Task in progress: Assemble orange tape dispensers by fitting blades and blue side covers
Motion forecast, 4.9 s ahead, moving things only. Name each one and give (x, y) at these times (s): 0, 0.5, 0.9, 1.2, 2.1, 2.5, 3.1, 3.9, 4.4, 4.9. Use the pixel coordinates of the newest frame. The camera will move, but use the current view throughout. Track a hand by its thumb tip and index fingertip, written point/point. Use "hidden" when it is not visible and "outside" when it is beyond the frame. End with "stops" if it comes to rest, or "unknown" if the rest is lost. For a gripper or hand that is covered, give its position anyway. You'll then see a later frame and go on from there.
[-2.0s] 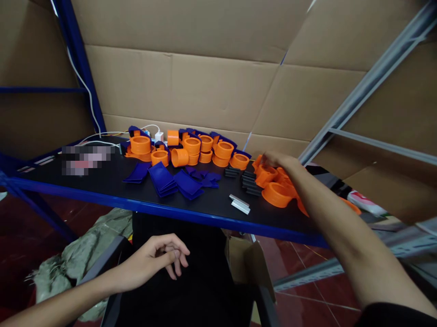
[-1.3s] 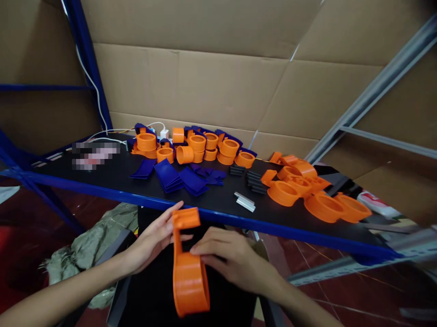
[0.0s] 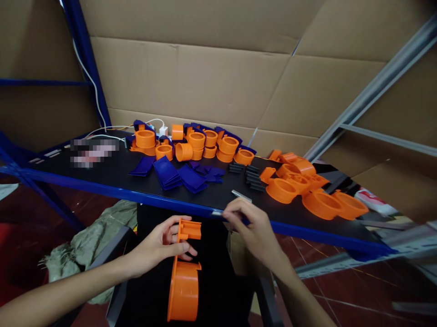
orange tape dispenser body: (184, 277) (186, 284) (182, 277) (181, 275) (183, 269) (187, 271) (162, 268) (163, 273) (169, 274) (160, 277)
serrated metal blade: (218, 213) (188, 225) (188, 217) (187, 216) (185, 214) (181, 214) (175, 211) (171, 214) stops
black plastic roller: hidden hidden hidden hidden hidden (186, 220) (175, 217) stops
small blue side cover: hidden hidden hidden hidden hidden hidden hidden (214, 178) (203, 196) (190, 218)
left hand: (191, 244)/(194, 220) (192, 250)/(197, 233) (188, 235)/(191, 227) (187, 234)/(189, 223) (186, 229)/(187, 222) (189, 235)/(191, 222) (177, 217)/(180, 221) (176, 217)/(182, 219) (178, 218)/(180, 216) (171, 215)/(177, 217)
right hand: (225, 210)/(226, 215) (196, 224)/(195, 227) (215, 184)/(211, 176) (227, 178)/(225, 170) (227, 185)/(221, 179) (192, 223)/(185, 213) (213, 183)/(207, 174) (214, 177)/(209, 179) (191, 213)/(185, 204) (190, 230)/(185, 204)

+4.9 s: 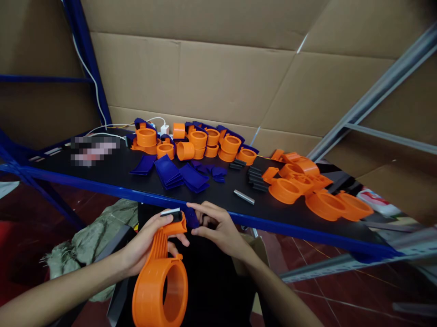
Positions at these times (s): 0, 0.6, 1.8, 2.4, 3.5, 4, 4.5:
orange tape dispenser body: (161, 277) (170, 281) (168, 280) (163, 284) (190, 262) (198, 268) (178, 270)
serrated metal blade: (170, 212) (175, 219) (175, 218) (173, 221) hidden (167, 206) (162, 213)
black plastic roller: (174, 217) (177, 224) (178, 224) (174, 227) (173, 216) hidden hidden
small blue side cover: (192, 218) (187, 226) (187, 226) (186, 230) (184, 217) (170, 223) (154, 230)
left hand: (173, 215)/(179, 217) (181, 224)/(182, 224) (180, 222)/(183, 224) (180, 234)/(180, 226) (177, 238)/(183, 210) (158, 214)/(184, 208) (156, 226)/(173, 213)
right hand: (192, 230)/(187, 204) (185, 235)/(185, 214) (186, 235)/(185, 215) (185, 240)/(183, 219) (200, 242)/(193, 227) (199, 245)/(185, 246) (227, 201)/(222, 201)

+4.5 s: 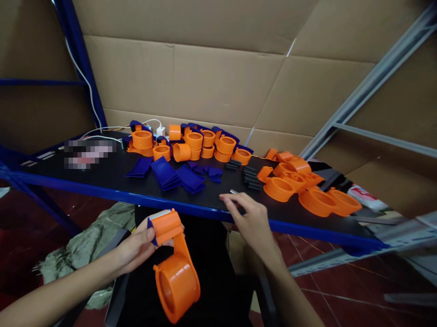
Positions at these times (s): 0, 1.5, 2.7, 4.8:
orange tape dispenser body: (175, 271) (170, 248) (166, 250) (246, 144)
serrated metal blade: (159, 214) hidden (154, 243) hidden
small blue side cover: (152, 232) (152, 212) (156, 269) hidden
flat blue plastic flap: hidden (168, 198) (182, 258) hidden
left hand: (153, 227)/(170, 214) (154, 200)/(169, 205) (171, 284)/(174, 223) (189, 248)/(198, 244)
right hand: (223, 201)/(219, 200) (187, 201)/(180, 195) (183, 256)/(188, 240) (246, 136)/(248, 135)

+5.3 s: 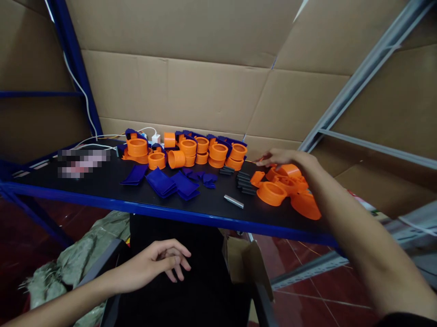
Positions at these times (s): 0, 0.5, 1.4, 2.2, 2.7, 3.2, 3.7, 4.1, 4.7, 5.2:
orange tape dispenser body: (281, 183) (280, 178) hidden (177, 274) (177, 276) (177, 275) (175, 277) (177, 283) (175, 287) (176, 281)
serrated metal blade: hidden hidden hidden (229, 198) (226, 196) (226, 196) (231, 190) (193, 222) (186, 225) (184, 221)
left hand: (184, 255)/(192, 255) (184, 254)/(192, 255) (180, 249)/(190, 231) (176, 233)/(183, 221) (177, 235)/(184, 223) (178, 235)/(183, 223) (178, 235)/(184, 223) (180, 240)/(186, 229) (179, 240)/(188, 235) (178, 236)/(186, 231)
right hand: (259, 164)/(258, 163) (267, 166)/(267, 167) (240, 161)/(239, 163) (235, 200)/(230, 197) (231, 195)/(230, 196) (232, 195)/(231, 194) (228, 190)/(230, 191) (194, 226)/(189, 223) (223, 189)/(223, 188) (237, 198)/(230, 192)

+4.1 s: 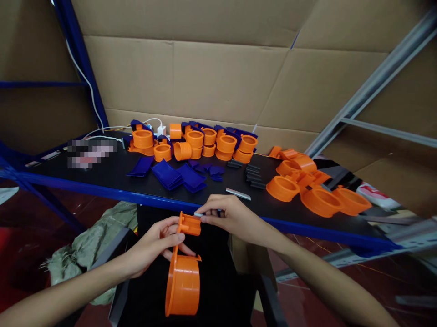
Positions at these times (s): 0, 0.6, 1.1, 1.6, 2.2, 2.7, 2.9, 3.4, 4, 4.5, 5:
orange tape dispenser body: (183, 273) (181, 277) (182, 272) (193, 274) (189, 275) (170, 270) (154, 271) (155, 269) (161, 273) stops
serrated metal blade: (200, 215) (193, 218) (190, 214) (188, 213) (183, 215) (175, 209) (174, 209) (172, 210) stops
black plastic roller: hidden hidden (244, 187) (190, 218) (184, 222) (175, 215) (168, 217) (170, 215) (175, 217) stops
left hand: (186, 232)/(192, 222) (186, 232)/(194, 227) (185, 229)/(192, 224) (187, 236)/(192, 222) (186, 236)/(190, 226) (176, 218)/(184, 219) (165, 207)/(180, 229) (167, 206)/(179, 228) (171, 211)/(180, 220) stops
right hand: (201, 219)/(196, 216) (231, 182)/(231, 181) (246, 192)/(238, 186) (198, 220)/(196, 219) (203, 229)/(190, 228) (213, 194)/(206, 189) (220, 181)/(217, 176) (211, 197)/(207, 192) (194, 222)/(189, 216) (190, 232)/(184, 205) (189, 230)/(188, 210)

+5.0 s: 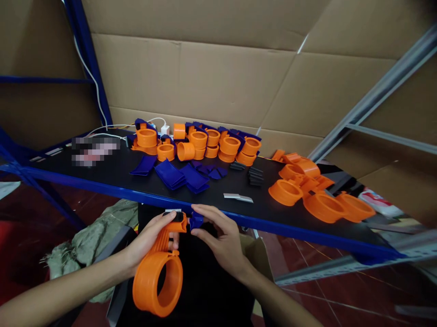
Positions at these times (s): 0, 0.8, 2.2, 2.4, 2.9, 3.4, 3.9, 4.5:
orange tape dispenser body: (159, 272) (155, 276) (185, 280) (181, 270) (175, 280) (174, 264) (162, 255) (178, 243)
small blue side cover: (197, 221) (184, 230) (191, 230) (187, 224) (155, 225) (157, 225) (160, 215) (156, 213)
flat blue plastic flap: (194, 177) (194, 177) (194, 177) (194, 177) (194, 177) (194, 177) (196, 165) (194, 214)
left hand: (176, 212)/(179, 222) (181, 222)/(179, 225) (172, 233)/(182, 213) (176, 234)/(178, 210) (155, 229)/(188, 219) (164, 235)/(178, 217) (163, 208)/(176, 213) (164, 209)/(168, 206)
right hand: (191, 231)/(190, 210) (186, 240)/(182, 222) (206, 236)/(199, 226) (184, 278)/(183, 262) (190, 262)/(179, 262) (206, 175)/(210, 173) (211, 162)/(209, 158) (211, 223)/(210, 228)

